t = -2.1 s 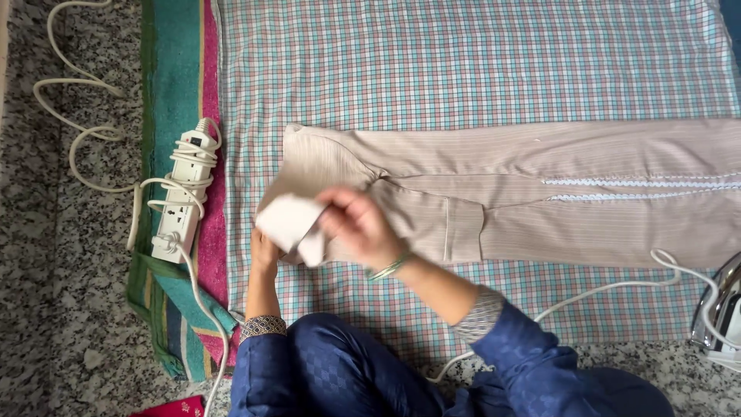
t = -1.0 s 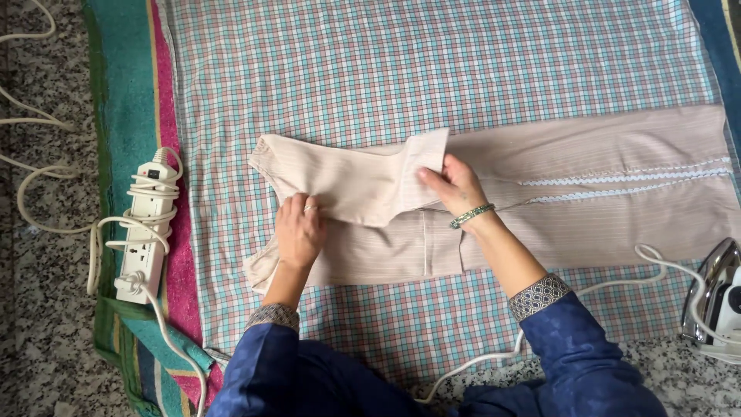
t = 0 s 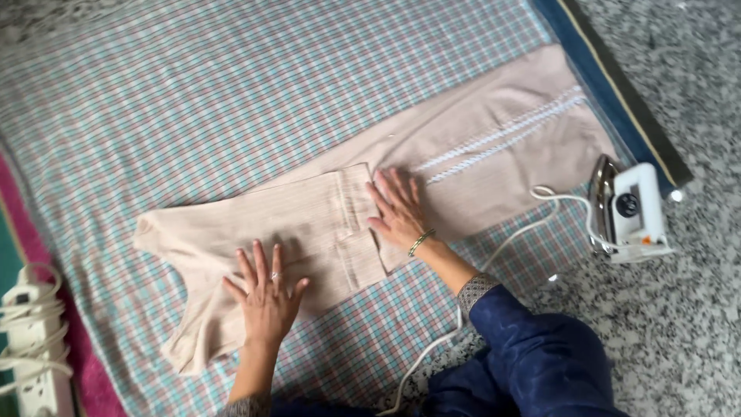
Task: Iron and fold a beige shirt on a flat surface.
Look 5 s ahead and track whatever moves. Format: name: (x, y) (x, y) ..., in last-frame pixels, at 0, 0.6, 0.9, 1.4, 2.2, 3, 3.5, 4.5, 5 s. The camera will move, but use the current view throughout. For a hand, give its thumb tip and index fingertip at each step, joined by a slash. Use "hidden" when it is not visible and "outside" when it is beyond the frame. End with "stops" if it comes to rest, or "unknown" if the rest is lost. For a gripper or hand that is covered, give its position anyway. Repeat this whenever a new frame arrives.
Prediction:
beige shirt: (382, 214) (360, 212) (354, 215) (349, 214) (350, 231) (294, 268) (300, 260) (304, 245) (314, 237)
left hand: (310, 282)/(280, 246) (297, 283)/(269, 254) (290, 274)/(274, 253) (301, 279)/(290, 268) (286, 270)/(272, 252) (142, 341)/(143, 329) (184, 313)/(161, 316) (176, 243)/(164, 246) (207, 232)/(203, 235)
right hand: (368, 222)/(369, 183) (555, 110)/(585, 99) (556, 108)/(579, 97) (562, 95)/(564, 96) (387, 166)/(390, 154) (230, 316)/(230, 265) (276, 373)/(258, 371) (383, 183)/(378, 163) (269, 275)/(265, 239)

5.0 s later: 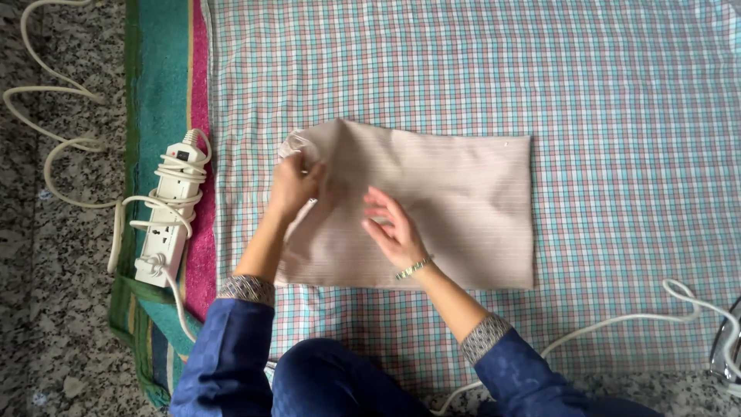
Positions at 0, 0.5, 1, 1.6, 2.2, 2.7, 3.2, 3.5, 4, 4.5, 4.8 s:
beige shirt: (411, 208) (410, 215) (398, 221) (479, 214) (488, 216) (490, 224) (497, 229) (454, 243) (406, 242) (381, 224) (395, 225)
left hand: (323, 165)/(316, 167) (351, 186)/(332, 163) (356, 194)/(369, 182) (306, 196)/(265, 197) (312, 194)/(303, 190) (274, 176)/(277, 176) (293, 167)/(290, 166) (232, 197)/(222, 187) (233, 217)/(185, 213) (428, 287)/(390, 240) (427, 294)/(412, 244)
right hand: (365, 225)/(373, 191) (371, 191)/(373, 182) (468, 188)/(468, 187) (705, 188)/outside (498, 284)/(497, 264) (363, 322)/(354, 309) (310, 285)/(303, 272) (255, 340)/(249, 330) (473, 258)/(470, 245) (551, 185)/(557, 157) (608, 212)/(603, 200)

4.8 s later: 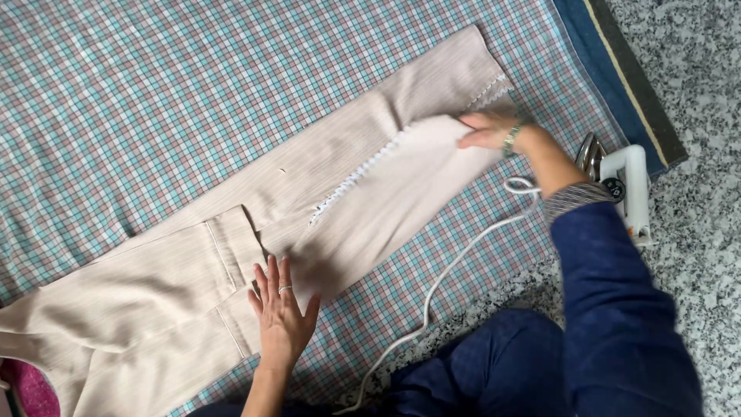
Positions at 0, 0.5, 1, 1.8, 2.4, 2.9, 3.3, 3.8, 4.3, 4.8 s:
beige shirt: (261, 243) (272, 242) (271, 239) (274, 238) (272, 238) (279, 240) (272, 245) (270, 256) (267, 251) (265, 251)
left hand: (320, 296)/(283, 256) (351, 316)/(348, 263) (362, 328)/(370, 275) (370, 313)/(374, 270) (366, 313)/(373, 268) (335, 276)/(339, 246) (317, 260)/(315, 254) (314, 222)/(313, 212) (326, 227)/(324, 220) (322, 233)/(322, 221)
right hand: (458, 147)/(455, 135) (494, 215)/(496, 188) (507, 176)/(498, 163) (543, 166)/(535, 146) (524, 146)/(535, 128) (513, 144)/(508, 121) (497, 163)/(489, 150) (359, 203)/(352, 182) (477, 118)/(472, 112) (509, 134)/(504, 128)

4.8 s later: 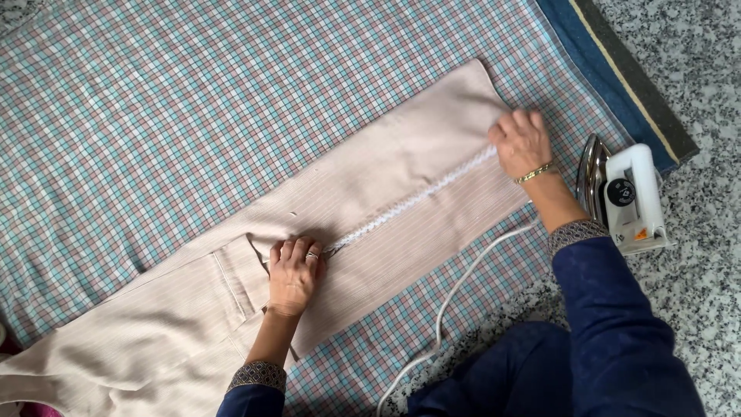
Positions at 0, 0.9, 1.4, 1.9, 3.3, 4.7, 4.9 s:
beige shirt: (264, 278) (308, 260) (254, 301) (181, 364) (354, 285) (343, 268) (343, 268)
left hand: (319, 256)/(318, 243) (288, 372)/(247, 329) (135, 386)/(143, 361) outside (245, 340)/(205, 319) (329, 305)/(303, 265) (333, 305)/(311, 266)
right hand: (501, 137)/(494, 132) (495, 135)/(508, 126) (293, 250)/(294, 245) outside/(82, 389) (427, 247)/(445, 209) (340, 307)/(335, 259) (536, 176)/(593, 149)

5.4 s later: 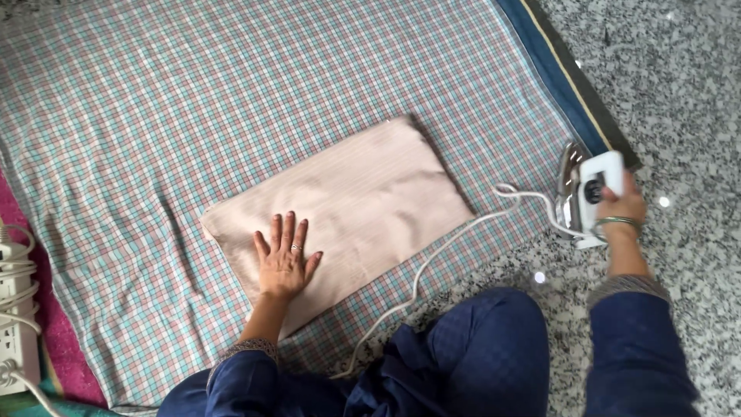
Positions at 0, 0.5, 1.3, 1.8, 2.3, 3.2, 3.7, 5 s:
white and chrome iron: (593, 193) (632, 172) (390, 230) (333, 264) (293, 296) (416, 211) (407, 173) (438, 186)
left hand: (322, 253)/(304, 219) (339, 262)/(325, 225) (320, 353)/(297, 334) (227, 302)/(154, 293) (233, 290)/(168, 281) (322, 278)/(311, 258) (343, 279)/(329, 243) (432, 208)/(449, 211)
right hand: (610, 192)/(624, 171) (649, 175)/(645, 166) (389, 242)/(371, 230) (332, 275)/(312, 264) (290, 308)/(271, 297) (421, 210)/(409, 195) (413, 160)/(422, 128) (442, 202)/(416, 196)

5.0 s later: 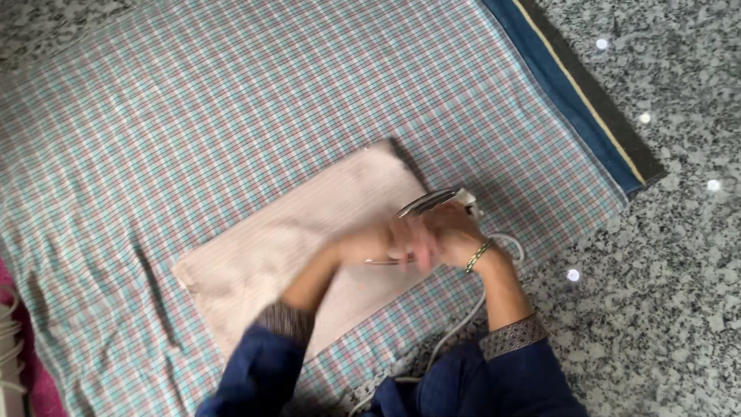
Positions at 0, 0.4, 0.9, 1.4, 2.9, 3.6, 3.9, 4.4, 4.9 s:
beige shirt: (310, 249) (261, 266) (259, 259) (321, 275) stops
white and chrome iron: (426, 222) (401, 239) (399, 238) (386, 212) (213, 320) (281, 336) (225, 298) (233, 351) (214, 294)
left hand: (413, 255)/(432, 258) (385, 144)/(356, 148) (370, 142)/(365, 123) (313, 187)/(312, 162) (166, 406)/(152, 382) (163, 369)/(149, 354) (164, 370)/(156, 351) stops
right hand: (431, 241)/(400, 236) (407, 251)/(372, 245) (403, 250)/(369, 245) (393, 221)/(360, 212) (214, 326)/(173, 323) (284, 336)/(273, 298) (218, 283)/(212, 249) (232, 341)/(231, 301) (206, 281)/(206, 243)

